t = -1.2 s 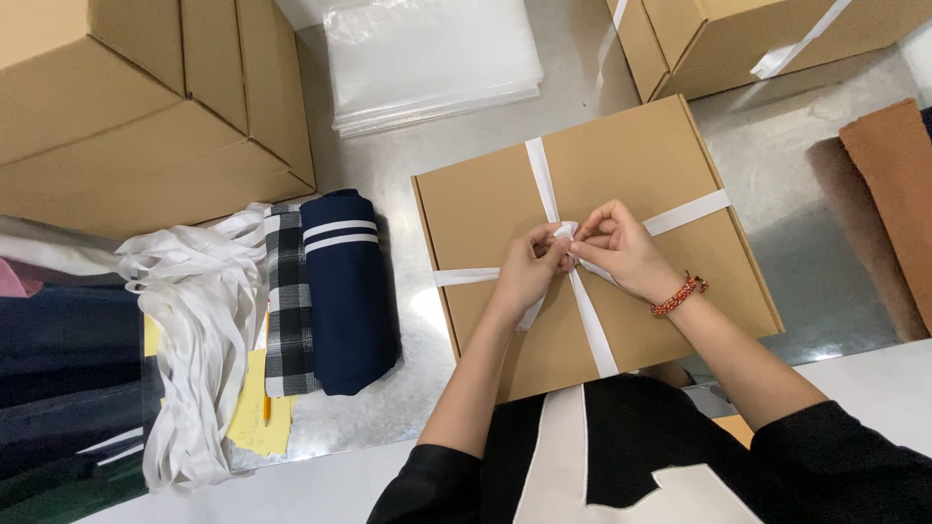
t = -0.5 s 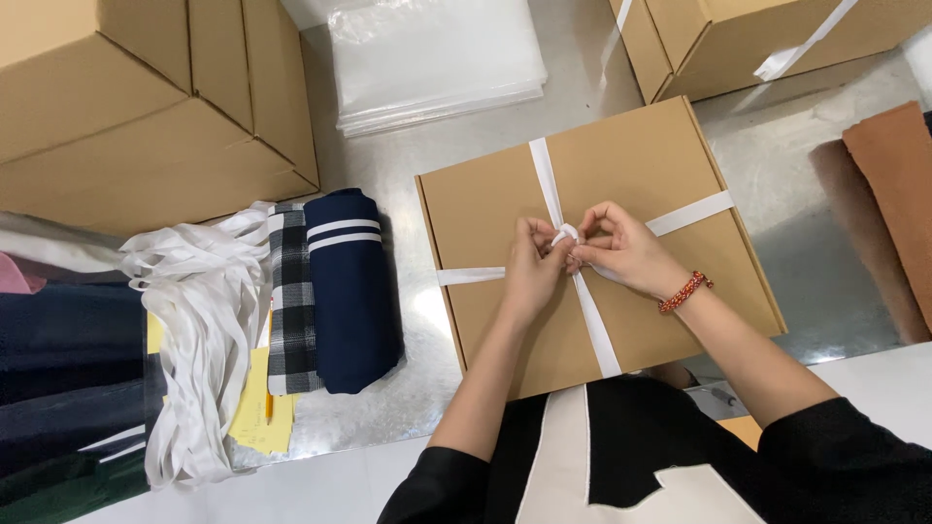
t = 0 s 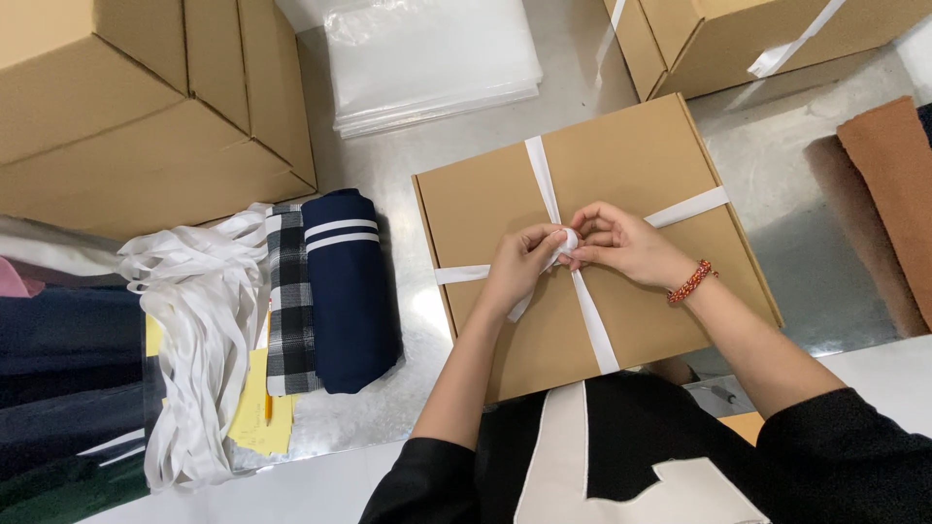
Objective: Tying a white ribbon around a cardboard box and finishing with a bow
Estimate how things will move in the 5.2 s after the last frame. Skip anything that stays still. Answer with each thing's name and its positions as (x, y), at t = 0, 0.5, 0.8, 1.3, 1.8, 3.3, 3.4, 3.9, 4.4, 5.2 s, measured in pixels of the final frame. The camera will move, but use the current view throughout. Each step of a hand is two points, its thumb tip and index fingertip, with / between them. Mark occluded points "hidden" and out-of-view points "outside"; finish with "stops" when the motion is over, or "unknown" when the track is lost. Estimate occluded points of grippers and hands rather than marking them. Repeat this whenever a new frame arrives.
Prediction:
left hand: (567, 234)/(574, 229) (582, 251)/(588, 256) (574, 257)/(580, 251) (568, 243)/(576, 237) (566, 243)/(576, 238) (523, 246)/(524, 248) (530, 244)/(523, 251) (588, 248)/(582, 238) (570, 230)/(569, 229) (515, 219)/(518, 219)
right hand: (574, 257)/(568, 227) (582, 244)/(582, 231) (585, 240)/(583, 226) (590, 226)/(575, 225) (585, 240)/(571, 233) (634, 241)/(633, 232) (633, 238)/(635, 230) (606, 215)/(601, 209) (600, 237)/(597, 232) (597, 215)/(599, 211)

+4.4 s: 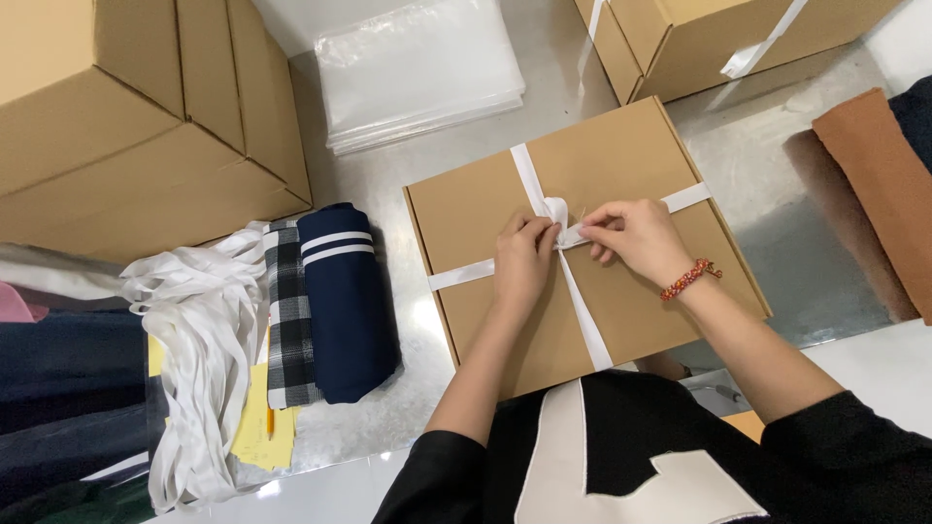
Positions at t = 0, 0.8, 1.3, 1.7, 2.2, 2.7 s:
white ribbon: (561, 236) (554, 246) (541, 250) (548, 248) stops
left hand: (556, 229)/(555, 229) (500, 220)/(504, 221) (536, 272)/(535, 261) (540, 295)/(542, 293) (551, 264)/(536, 264) (495, 271)/(493, 292)
right hand: (584, 234)/(582, 229) (578, 213)/(581, 209) (534, 251)/(541, 247) (545, 237)/(549, 236) (582, 265)/(590, 262) (583, 244)/(589, 255)

